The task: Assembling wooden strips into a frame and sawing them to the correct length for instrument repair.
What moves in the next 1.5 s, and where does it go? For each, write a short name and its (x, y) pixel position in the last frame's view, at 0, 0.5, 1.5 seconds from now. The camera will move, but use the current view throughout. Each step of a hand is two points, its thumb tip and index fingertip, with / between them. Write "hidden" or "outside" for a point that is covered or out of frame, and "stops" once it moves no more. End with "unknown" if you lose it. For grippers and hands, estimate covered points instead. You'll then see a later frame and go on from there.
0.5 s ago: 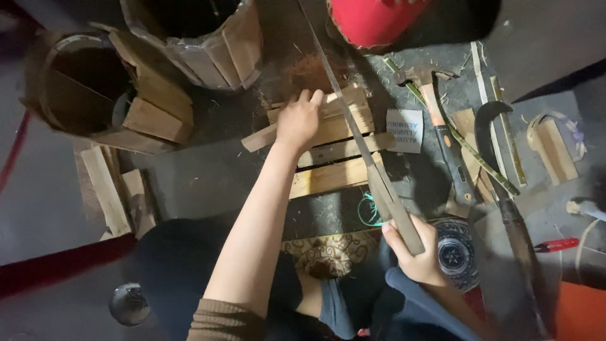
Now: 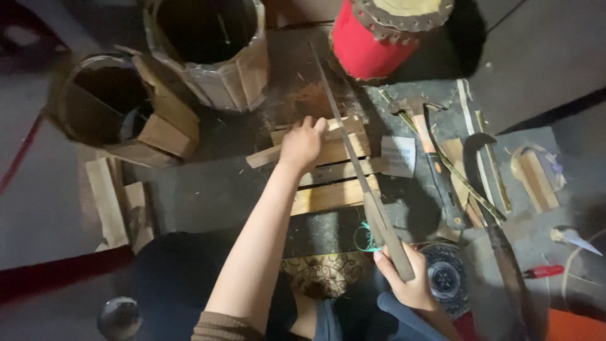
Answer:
left hand: (317, 134)/(318, 128) (317, 135)/(317, 128) (327, 137)/(315, 114)

